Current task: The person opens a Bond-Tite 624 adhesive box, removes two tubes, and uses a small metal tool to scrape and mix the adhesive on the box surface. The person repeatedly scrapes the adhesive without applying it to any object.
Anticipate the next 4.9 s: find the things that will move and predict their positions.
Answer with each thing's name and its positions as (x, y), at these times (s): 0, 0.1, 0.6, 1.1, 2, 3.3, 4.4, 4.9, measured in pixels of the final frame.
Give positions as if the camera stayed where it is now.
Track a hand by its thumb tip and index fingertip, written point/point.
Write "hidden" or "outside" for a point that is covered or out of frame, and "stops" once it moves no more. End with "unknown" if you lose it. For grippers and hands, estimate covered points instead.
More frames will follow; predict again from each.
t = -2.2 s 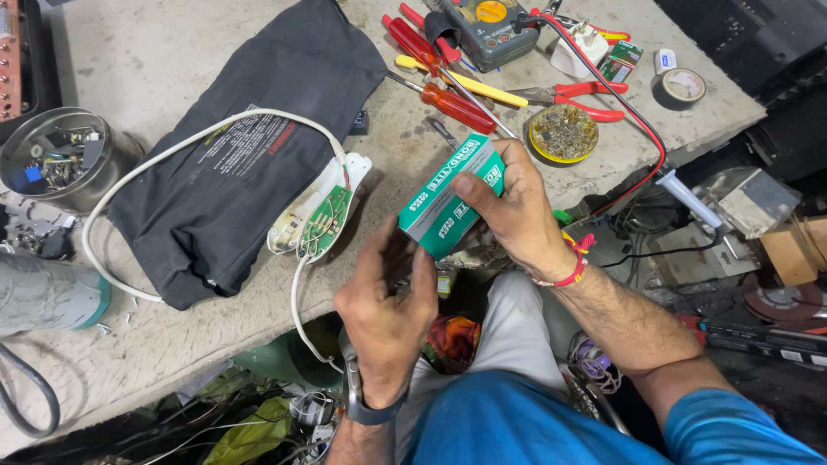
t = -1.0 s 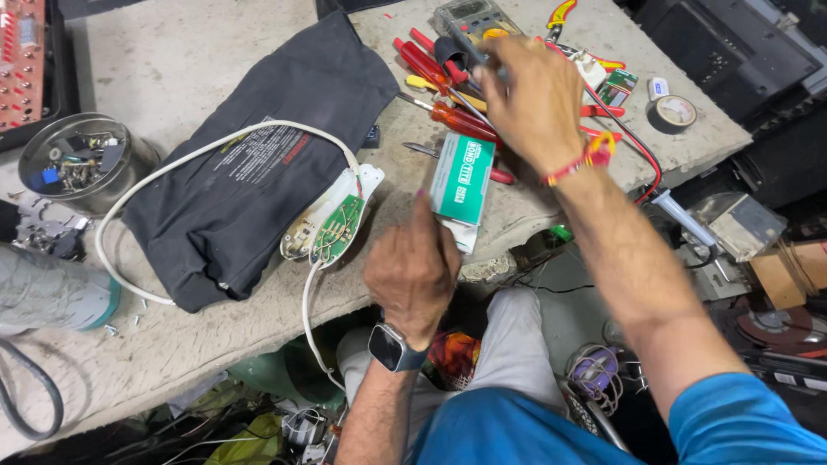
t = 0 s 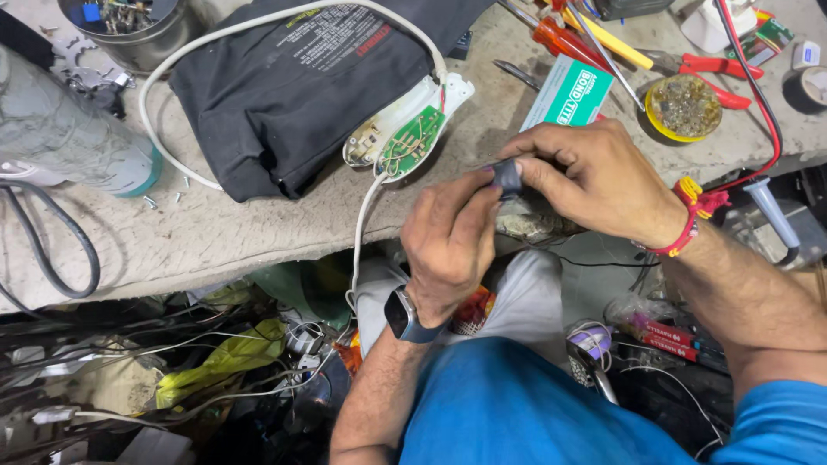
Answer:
black plastic scrap: (507, 177) (485, 176) (501, 186) (511, 200) (500, 296) (521, 288) (418, 348) hidden
left hand: (495, 197)/(493, 183) (481, 209)/(484, 193) (498, 217)/(489, 191) (510, 215)/(495, 165) (484, 305)/(471, 285) (521, 334)/(500, 318) (409, 350)/(414, 335) unknown
right hand: (516, 168)/(503, 151) (516, 175)/(507, 143) (541, 220)/(556, 182) (518, 233)/(526, 203) (540, 290)/(531, 285) (531, 292)/(541, 260) (494, 307)/(484, 297) (472, 345)/(468, 324)

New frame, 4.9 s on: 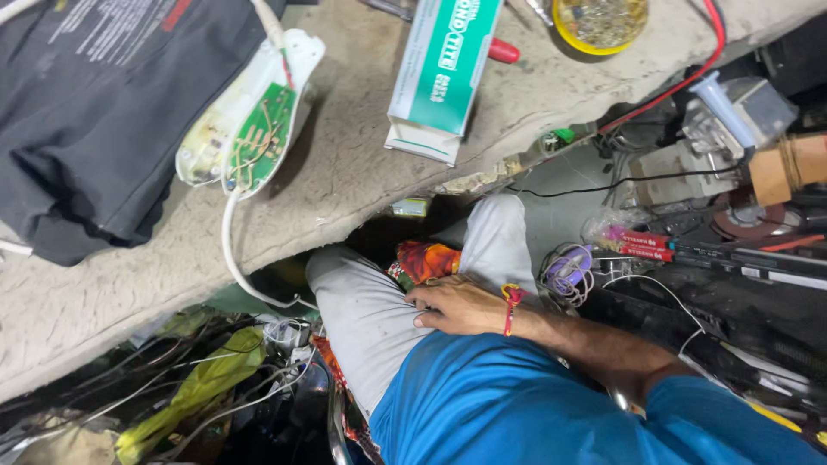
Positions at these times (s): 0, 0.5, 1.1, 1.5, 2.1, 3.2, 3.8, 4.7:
green Bond-Tite adhesive box: (442, 67) (442, 67) (442, 67) (442, 67) (404, 94) outside outside (467, 34)
white adhesive tube: hidden hidden hidden hidden hidden hidden (374, 79) (372, 196)
green adhesive tube: hidden hidden hidden hidden hidden (336, 113) (336, 113) (302, 133)
right hand: (420, 323)/(412, 300) (412, 329)/(429, 322) (494, 232)/(501, 239) (703, 104)/(682, 119) (442, 50)/(472, 19) outside outside outside

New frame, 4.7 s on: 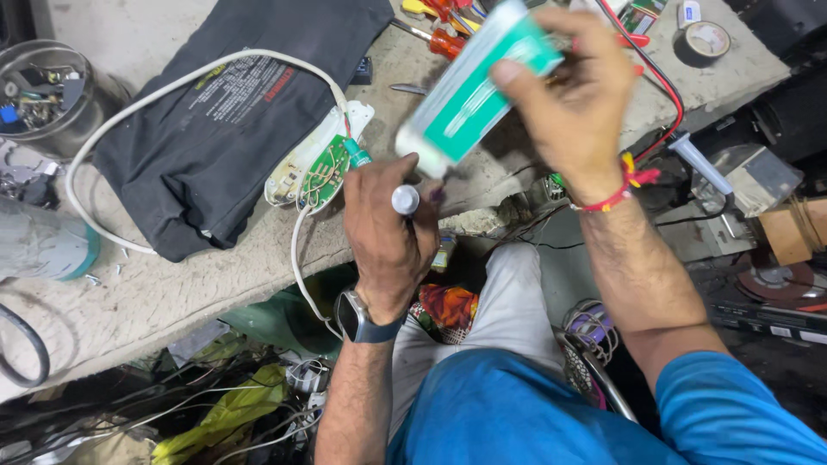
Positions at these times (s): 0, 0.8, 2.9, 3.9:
green Bond-Tite adhesive box: (478, 88) (439, 125) (401, 66) (422, 146)
white adhesive tube: (406, 200) (513, 198) (615, 73) (500, 144)
green adhesive tube: (358, 154) (415, 216) (486, 90) (486, 90)
left hand: (424, 187)/(407, 159) (487, 263)/(487, 232) (446, 118)/(418, 86) (465, 209)/(443, 175)
right hand: (513, 58)/(537, 30) (535, 205)/(558, 143) (643, 21)/(605, 51) (528, 107)/(492, 130)

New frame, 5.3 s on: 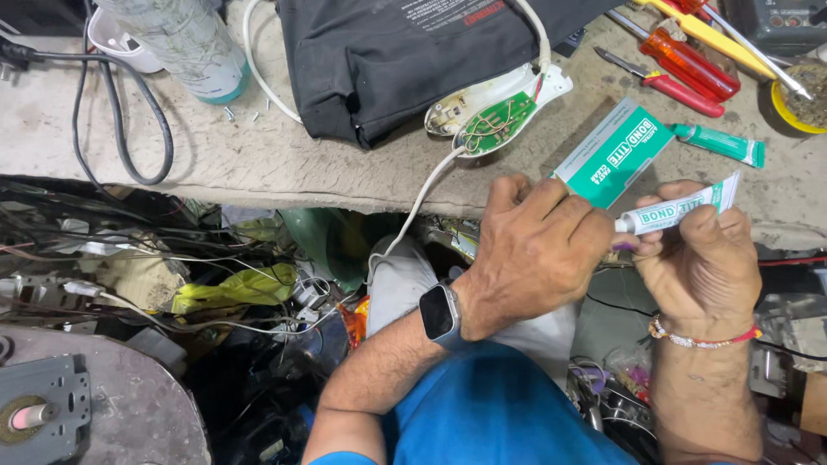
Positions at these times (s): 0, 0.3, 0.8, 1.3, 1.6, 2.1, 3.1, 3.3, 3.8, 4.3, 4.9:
white adhesive tube: (678, 209) (689, 201) (738, 174) (721, 156) (708, 150) (706, 147) (705, 144) (703, 145) (780, 148) (687, 223) (679, 284)
left hand: (613, 236)/(605, 220) (624, 237)/(632, 203) (693, 163)/(634, 195) (638, 235)/(636, 209) (622, 246)/(614, 220) (616, 246)/(610, 216) (617, 246)/(610, 215) (617, 246)/(610, 215) (617, 238)/(615, 213) (629, 242)/(636, 217) (624, 266)/(646, 251)
right hand: (709, 218)/(671, 208) (718, 210)/(685, 203) (768, 189)/(747, 169) (796, 142)/(743, 144) (760, 129)/(721, 134) (745, 122)/(716, 136) (736, 119)/(714, 127) (731, 122)/(711, 130) outside/(809, 131) (736, 224)/(719, 206) (736, 301)/(743, 298)

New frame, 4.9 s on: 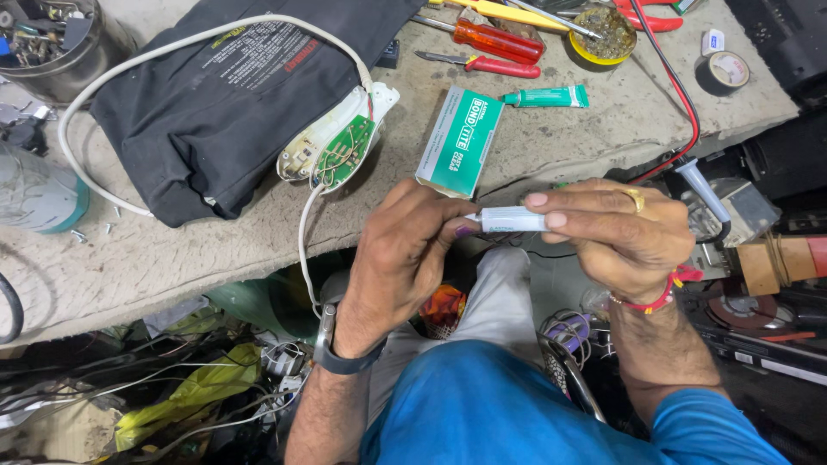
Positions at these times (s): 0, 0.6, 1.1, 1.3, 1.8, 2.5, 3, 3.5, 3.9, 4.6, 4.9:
white adhesive tube: (519, 220) (563, 217) (598, 223) (586, 238) (607, 194) (681, 92) (614, 81) stops
green adhesive tube: (547, 97) (547, 97) (547, 97) (547, 97) (547, 97) (541, 89) (519, 200) (504, 217) (522, 193) (525, 75) (512, 83)
left hand: (466, 223)/(470, 205) (490, 247)/(483, 203) (497, 244)/(495, 198) (501, 240)/(485, 228) (508, 248)/(537, 217) (456, 236)/(460, 217) (466, 244)/(463, 217) (467, 231)/(440, 228) (464, 230)/(458, 207) (448, 161)/(433, 139) (439, 168)/(434, 136)
right hand: (565, 216)/(560, 212) (570, 214)/(564, 197) (580, 216)/(575, 199) (571, 234)/(568, 216) (612, 182)/(606, 172) (557, 102)/(565, 78) (556, 191)/(547, 183) (536, 214)/(526, 193) (558, 196)/(543, 170) (569, 49)/(555, 59) (545, 54)/(539, 62)

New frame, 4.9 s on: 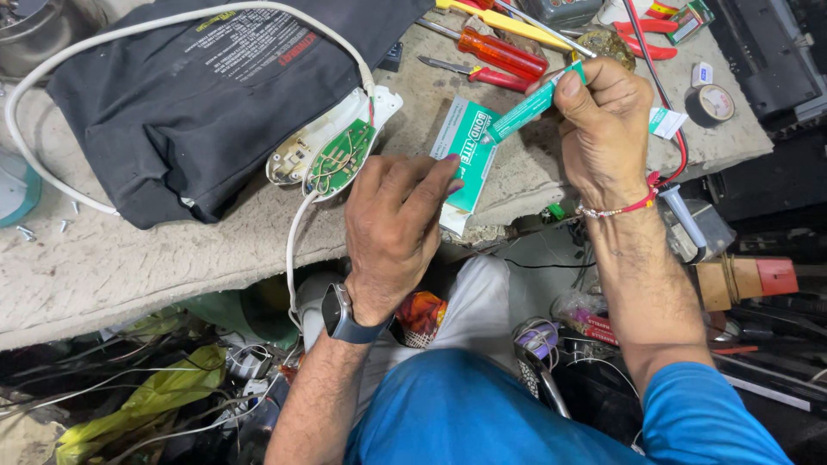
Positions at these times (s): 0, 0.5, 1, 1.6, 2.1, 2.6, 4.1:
green adhesive tube: (532, 106) (526, 105) (533, 99) (537, 110) (638, 60) (542, 160) (592, 264)
left hand: (454, 191)/(454, 159) (469, 203)/(467, 176) (472, 208)/(468, 181) (468, 206)/(469, 180) (470, 202)/(469, 180) (482, 196)/(479, 168) (504, 258)/(505, 256)
right hand: (569, 79)/(558, 85) (558, 80)/(556, 85) (565, 75)/(561, 81) (559, 88)/(561, 99) (682, 58)/(665, 62) (576, 145)/(570, 126) (593, 255)/(595, 239)

